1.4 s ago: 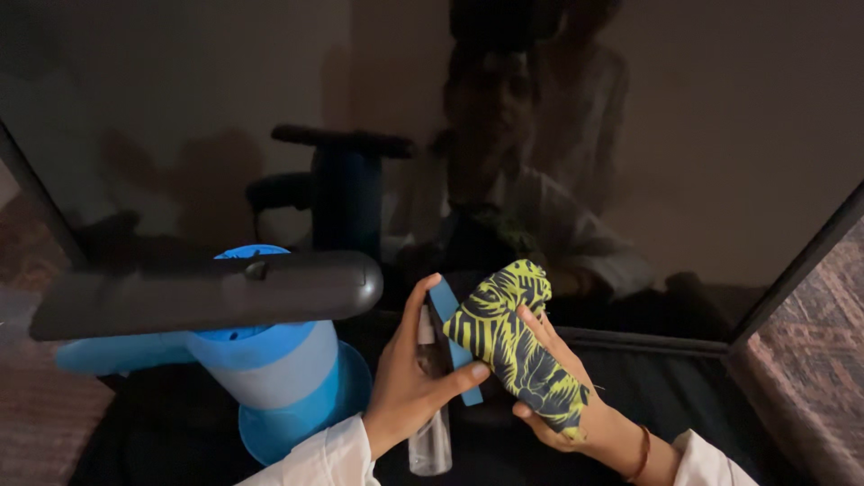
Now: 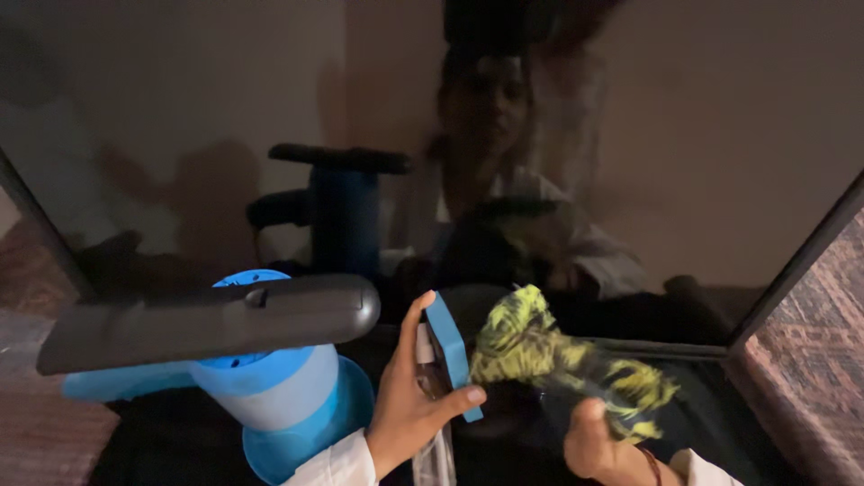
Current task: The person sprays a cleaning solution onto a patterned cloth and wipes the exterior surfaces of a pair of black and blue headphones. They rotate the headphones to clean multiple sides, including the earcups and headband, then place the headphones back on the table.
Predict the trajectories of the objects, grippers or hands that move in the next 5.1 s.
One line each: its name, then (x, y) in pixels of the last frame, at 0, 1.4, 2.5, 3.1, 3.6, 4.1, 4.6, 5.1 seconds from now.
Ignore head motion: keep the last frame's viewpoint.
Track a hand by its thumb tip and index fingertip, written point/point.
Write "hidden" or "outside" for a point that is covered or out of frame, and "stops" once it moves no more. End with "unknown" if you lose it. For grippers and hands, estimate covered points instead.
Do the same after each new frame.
black and blue speaker: (473, 359) (517, 394) (493, 402) (504, 397) (503, 414) (504, 396) (486, 426) (475, 407)
yellow and black patterned cloth: (560, 362) (535, 342) (516, 365) (648, 299) (521, 365) (617, 282) (489, 381) (484, 414)
small clear spray bottle: (432, 425) (429, 461) (420, 475) (423, 474) (422, 481) (420, 477) (421, 482) outside
left hand: (482, 393)/(426, 290) (493, 462)/(490, 335) (505, 483)/(457, 313) (507, 482)/(467, 327) outside/(467, 334) (506, 480)/(467, 326) (505, 480)/(473, 339) (502, 464)/(469, 342)
right hand: (556, 404)/(570, 366) (548, 450)/(520, 340) (499, 444)/(488, 369) (628, 322)/(630, 323) (561, 434)/(543, 409) (616, 316)/(623, 325) (543, 427)/(496, 383) (470, 409)/(452, 340)

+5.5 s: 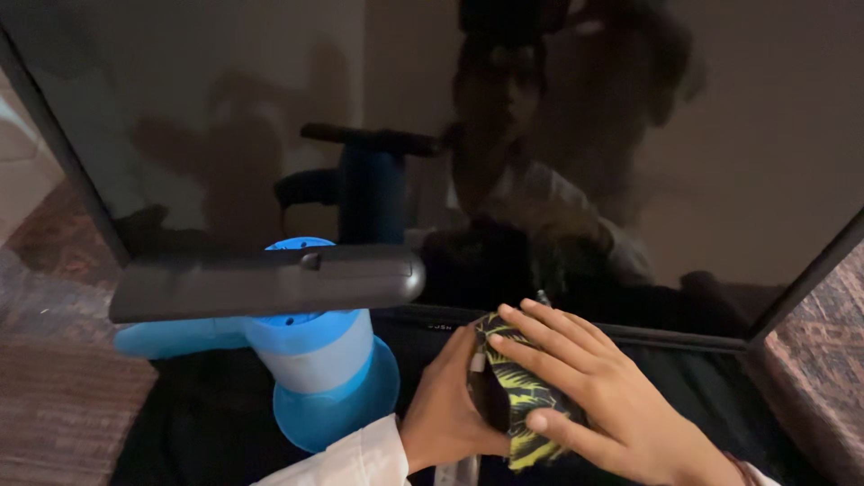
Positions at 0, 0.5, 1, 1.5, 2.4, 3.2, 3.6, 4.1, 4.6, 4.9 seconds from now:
black and blue speaker: (505, 392) (501, 396) (504, 393) (526, 365) (524, 378) (525, 375) (524, 440) outside outside outside
yellow and black patterned cloth: (529, 392) (526, 389) (532, 379) (583, 359) (589, 370) (607, 384) (566, 437) outside (596, 416) (639, 467)
small clear spray bottle: (459, 462) (455, 468) (477, 371) (477, 379) (477, 387) (477, 385) (470, 436) outside outside outside
left hand: (535, 442)/(503, 323) (530, 442)/(505, 318) (536, 424)/(505, 315) (507, 369)/(499, 322) (514, 388)/(492, 320) (505, 386)/(488, 328) outside/(496, 368) outside/(509, 459) outside/(500, 436) outside/(494, 439)
right hand: (527, 413)/(499, 333) (528, 415)/(501, 343) (527, 421)/(508, 347) (520, 410)/(507, 369) (605, 377)/(588, 343) (598, 402)/(581, 350) (555, 412)/(542, 349) (694, 468)/(653, 425) (620, 423)/(568, 414) (668, 463)/(658, 414)

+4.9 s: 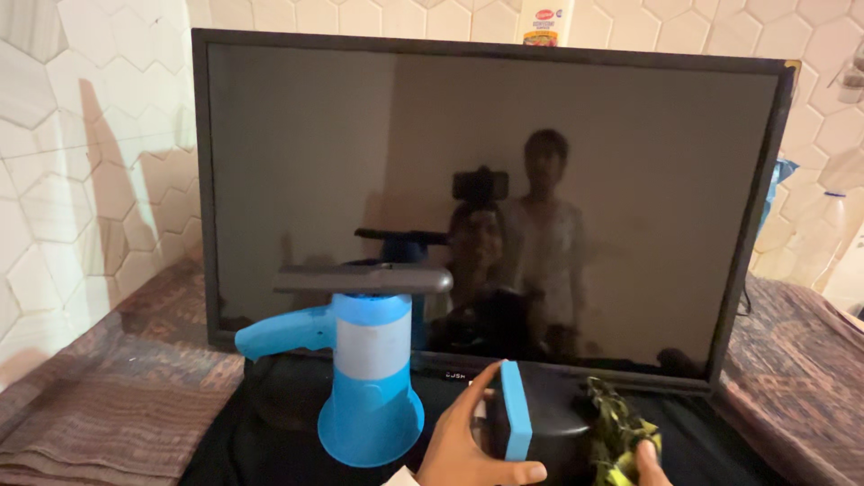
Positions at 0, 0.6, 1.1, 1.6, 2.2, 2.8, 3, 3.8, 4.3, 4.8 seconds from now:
black and blue speaker: (540, 416) (535, 409) (534, 417) (534, 402) (527, 409) (503, 413) (523, 417) (529, 418) (550, 403) (534, 408)
yellow and black patterned cloth: (618, 435) (584, 420) (524, 366) (589, 418) (568, 359) (535, 394) (598, 411) (595, 389) (576, 365) (536, 351)
small clear spray bottle: (479, 421) (489, 408) (486, 412) (490, 420) (487, 430) (462, 392) (464, 405) (469, 426) (486, 430) (473, 454)
left hand: (534, 465)/(503, 368) (566, 449)/(503, 352) (551, 454)/(497, 365) (556, 457)/(506, 360) (532, 424)/(500, 362) (522, 439)/(498, 375) (521, 423)/(494, 367) (521, 422)/(506, 385) (532, 440)/(509, 369) (536, 438)/(511, 343)
right hand: (633, 417)/(625, 396) (607, 442)/(602, 393) (522, 361)/(523, 358) (581, 437)/(610, 395) (536, 378)/(551, 333) (528, 450)/(520, 391) (616, 412)/(625, 377) (546, 416)/(574, 373) (562, 404)/(550, 358) (518, 359)/(550, 360)

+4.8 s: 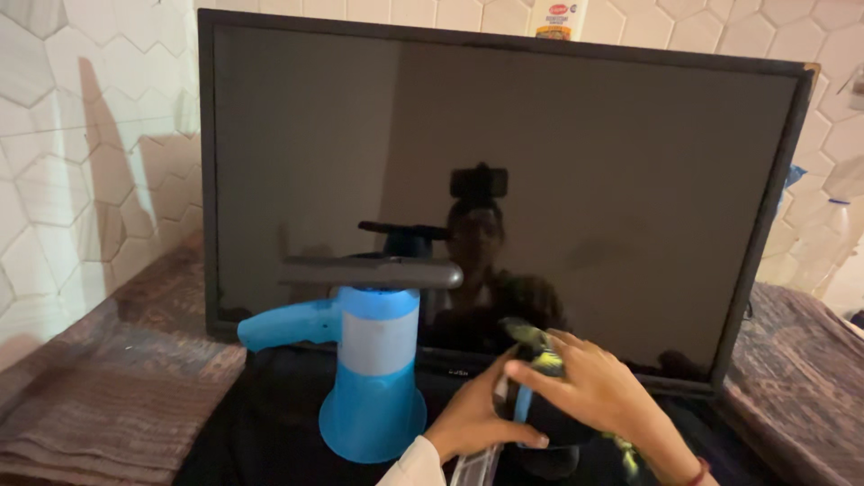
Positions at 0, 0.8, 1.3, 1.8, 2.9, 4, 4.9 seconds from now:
black and blue speaker: (540, 412) (545, 393) (520, 410) (538, 391) (541, 393) (504, 366) (496, 365)
yellow and black patterned cloth: (543, 354) (607, 348) (509, 376) (594, 347) (600, 367) (512, 318) (504, 318)
small clear spray bottle: (477, 459) (472, 459) (462, 467) (463, 460) (463, 462) (460, 442) (459, 444)
left hand: (543, 443)/(515, 345) (529, 440)/(500, 349) (517, 444)/(500, 372) (515, 437)/(497, 351) (521, 436)/(493, 354) (498, 362)/(497, 355) (491, 357)/(490, 359)
right hand: (525, 361)/(556, 363) (610, 304)/(595, 292) (502, 397)/(495, 341) (597, 305)/(587, 320) (612, 367)/(608, 328) (494, 342)/(507, 283) (493, 328)/(498, 287)

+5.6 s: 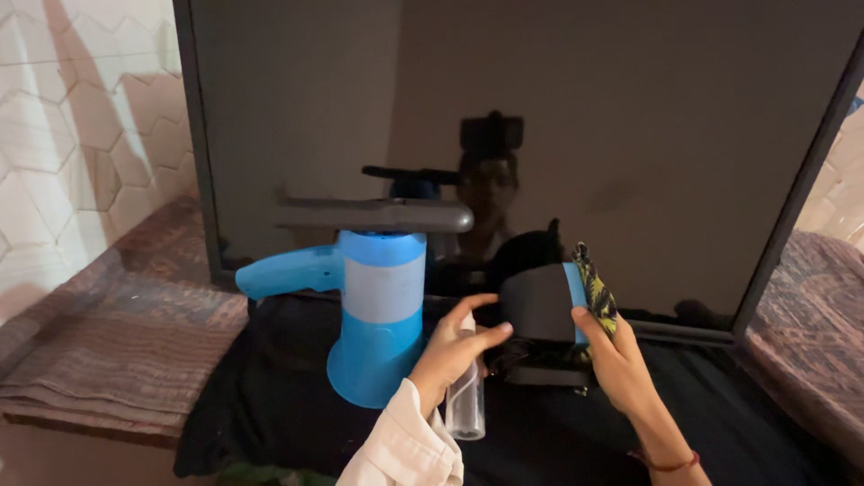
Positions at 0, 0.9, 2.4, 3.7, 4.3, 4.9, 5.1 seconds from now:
black and blue speaker: (543, 317) (522, 347) (515, 333) (549, 295) (573, 287) (591, 283) (597, 285)
yellow and black patterned cloth: (597, 300) (542, 313) (522, 282) (619, 363) (632, 363) (638, 362) (647, 365)
small clear spray bottle: (466, 392) (474, 401) (476, 397) (488, 389) (478, 321) (485, 333) (482, 336)
left hand: (510, 330)/(499, 297) (509, 349)/(489, 286) (522, 346)/(489, 288) (523, 323)/(493, 275) (513, 305)/(481, 253) (542, 362)/(528, 341) (566, 371)/(557, 338)
right hand: (583, 312)/(583, 336) (500, 369)/(491, 316) (509, 312)/(499, 269) (590, 361)/(603, 332) (599, 363)/(620, 333) (611, 356)/(633, 331) (623, 355)/(645, 330)

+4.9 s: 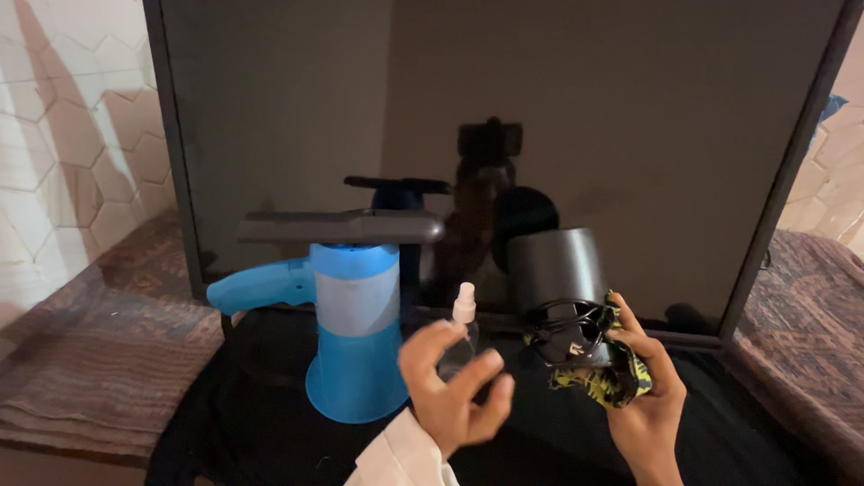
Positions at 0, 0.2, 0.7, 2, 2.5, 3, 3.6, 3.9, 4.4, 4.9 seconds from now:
black and blue speaker: (562, 292) (568, 293) (596, 306) (553, 296) (563, 328) (548, 307) (525, 308) (534, 301) (522, 315) (537, 309)
yellow and black patterned cloth: (610, 371) (619, 374) (646, 389) (573, 343) (668, 379) (575, 371) (552, 320) (569, 369) (571, 302) (585, 393)
left hand: (507, 374)/(491, 352) (532, 383)/(525, 349) (547, 305)/(538, 289) (504, 310)/(553, 328) (505, 311)/(551, 338) (485, 308)/(528, 327) (481, 300)/(541, 305) (472, 296)/(538, 310) stops
right hand: (584, 365)/(604, 340) (596, 364)/(616, 338) (615, 383)/(635, 343) (526, 396)/(542, 340) (632, 418)/(665, 350) (514, 425)/(526, 369) (525, 341)/(549, 283) (519, 418)/(532, 361) (529, 334)/(546, 273) (562, 441)/(593, 367)

